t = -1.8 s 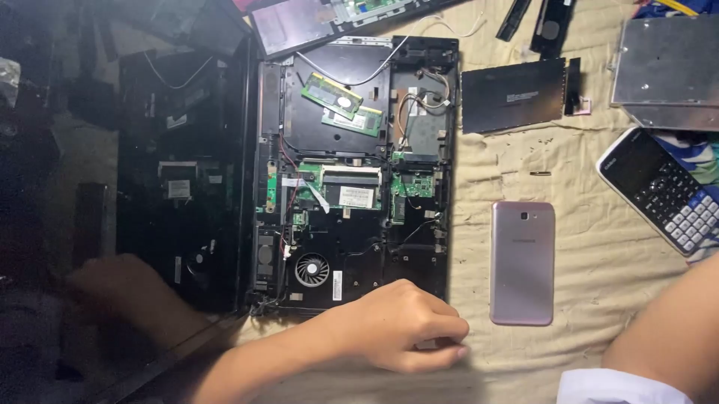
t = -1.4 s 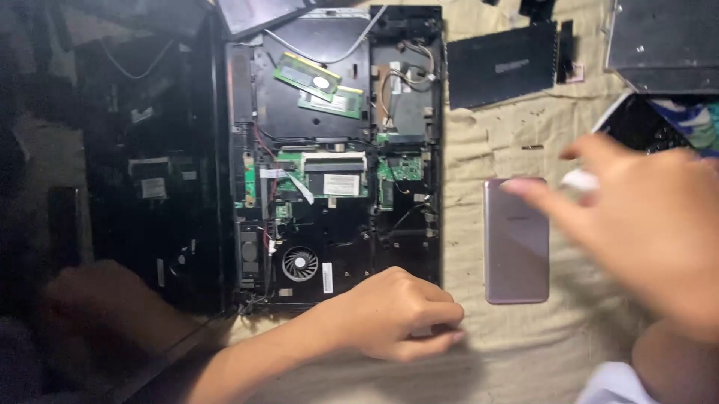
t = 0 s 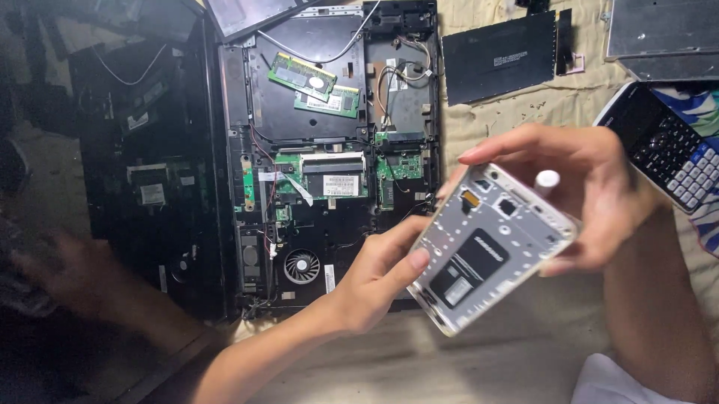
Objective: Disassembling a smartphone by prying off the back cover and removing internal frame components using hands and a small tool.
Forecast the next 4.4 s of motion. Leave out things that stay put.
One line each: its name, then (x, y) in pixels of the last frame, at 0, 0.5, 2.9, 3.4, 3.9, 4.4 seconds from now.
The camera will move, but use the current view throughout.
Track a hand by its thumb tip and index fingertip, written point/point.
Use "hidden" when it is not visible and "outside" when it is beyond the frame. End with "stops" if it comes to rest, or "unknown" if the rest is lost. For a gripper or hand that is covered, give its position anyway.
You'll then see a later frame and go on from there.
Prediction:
Samsung smartphone body: (492, 249) (448, 216) hidden (437, 250) (447, 264) (464, 288)
pink metal phone back cover: hidden hidden hidden (415, 259) (435, 264) (451, 286)
small white screwdriver: (547, 182) (541, 179) hidden (535, 200) (506, 248) (536, 280)
left hand: (426, 253)/(452, 233) (419, 237)/(430, 221) (425, 240)/(426, 215) (376, 290)/(428, 217) (421, 317)/(412, 215) (435, 341)/(427, 237)
right hand: (538, 270)/(472, 156) (493, 181)/(483, 168) unknown

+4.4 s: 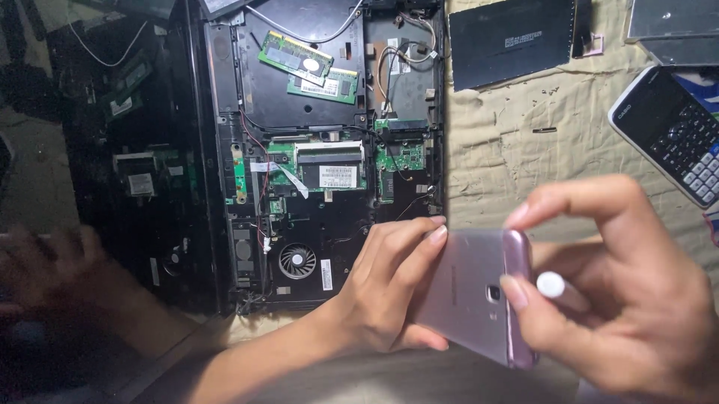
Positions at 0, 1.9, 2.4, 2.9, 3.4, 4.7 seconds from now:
Samsung smartphone body: (477, 294) hidden hidden (695, 109) (540, 267) (589, 207)
pink metal phone back cover: (463, 292) (474, 297) (474, 307) (429, 239) (359, 188) (348, 198)
small white screwdriver: (559, 290) hidden hidden hidden outside (687, 202)
left hand: (445, 349)/(438, 237) (455, 279)/(451, 278) (465, 285)/(434, 296) (407, 246)/(416, 204) (451, 269)/(432, 167) (574, 251)/(564, 148)

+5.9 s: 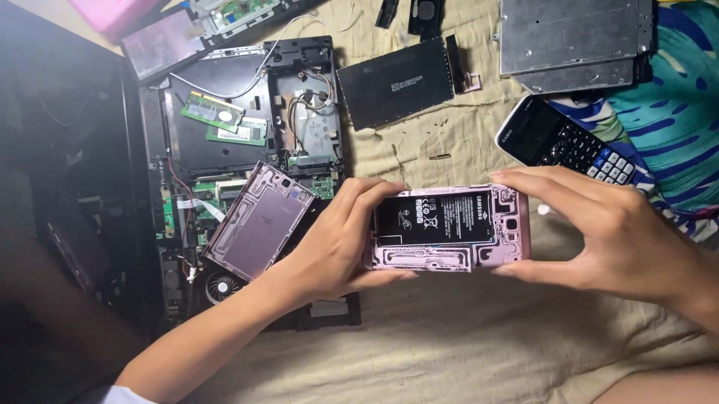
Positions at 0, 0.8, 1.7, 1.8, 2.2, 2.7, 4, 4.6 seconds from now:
Samsung smartphone body: (446, 228) (431, 230) (431, 224) (431, 224) (438, 227) (435, 228) (435, 228) (431, 221)
pink frame piece with camera cutout: (508, 224) (488, 226) (514, 212) (530, 222) (598, 259) (573, 290) stops
pink L-shaped frame piece with wide arm: (416, 258) (412, 258) (407, 253) (410, 256) (407, 264) (413, 250) (289, 195) (289, 178)
small white screwdriver: (545, 210) hidden (528, 202) (543, 208) (611, 243) (718, 239) hidden hidden
left hand: (412, 276)/(398, 185) (404, 272)/(399, 193) (391, 265)/(403, 189) (397, 262)/(406, 192) (400, 242)/(413, 206) (400, 234)/(406, 214) (356, 236)/(298, 167) (392, 263)/(409, 238)
right hand: (507, 276)/(500, 177) (464, 267)/(456, 192) (505, 260)/(495, 173) (518, 266)/(512, 177) (563, 283)/(576, 203) (649, 240)/(671, 264) unknown

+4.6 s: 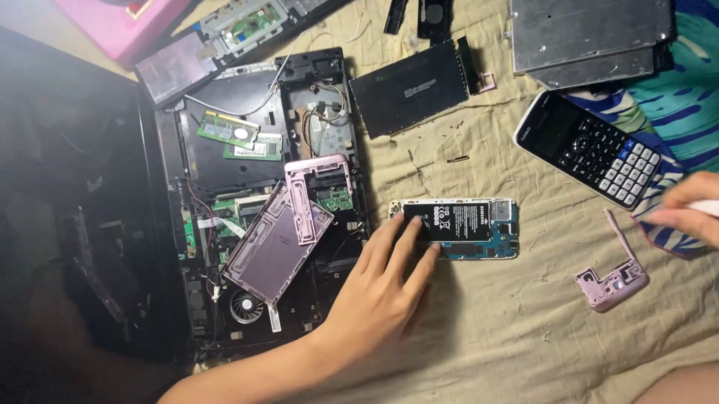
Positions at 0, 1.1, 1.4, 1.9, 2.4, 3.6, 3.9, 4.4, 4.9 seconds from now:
small white screwdriver: hidden (526, 228) (528, 229) (531, 230) hidden (538, 227) (546, 229) (543, 233) (534, 234)
left hand: (418, 273)/(434, 247) (431, 286)/(438, 239) (426, 285)/(437, 240) (426, 295)/(438, 240) (423, 292)/(436, 240) (419, 290)/(436, 240) stops

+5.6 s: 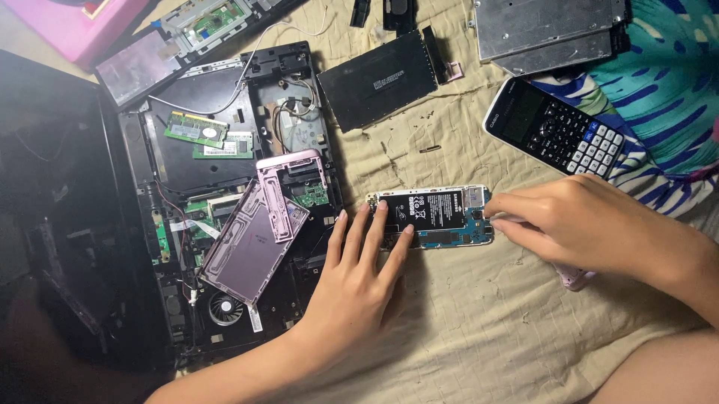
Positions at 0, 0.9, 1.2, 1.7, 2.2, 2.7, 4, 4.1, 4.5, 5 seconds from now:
left hand: (388, 275)/(410, 228) (407, 275)/(413, 228) (408, 276)/(413, 227) (406, 272)/(413, 227) (407, 273)/(413, 225) (402, 271)/(413, 225) (401, 289)/(409, 227) (404, 291)/(411, 227) (411, 301)/(429, 245) (409, 298)/(430, 246)
right hand: (499, 226)/(496, 219) (495, 231)/(483, 216) (494, 215)/(497, 217) (492, 214)/(499, 217) (498, 217)/(506, 223) (480, 211)/(487, 206) (490, 227)/(473, 208) (492, 229)/(474, 210) (522, 241)/(487, 221) (503, 237)/(489, 213)

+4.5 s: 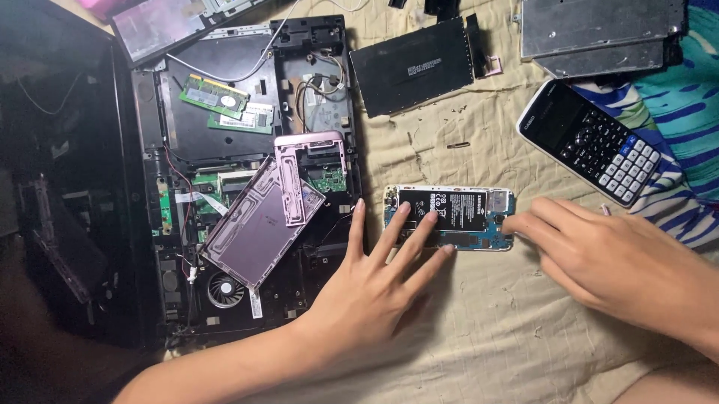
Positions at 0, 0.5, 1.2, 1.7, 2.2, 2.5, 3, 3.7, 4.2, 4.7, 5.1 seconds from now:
right hand: (547, 253)/(512, 228) (529, 247)/(515, 220) (522, 235)/(506, 215) (534, 245)/(519, 225) (527, 244)/(516, 223) (519, 240)/(504, 212) (522, 233)/(511, 203) (526, 241)/(519, 212) stops

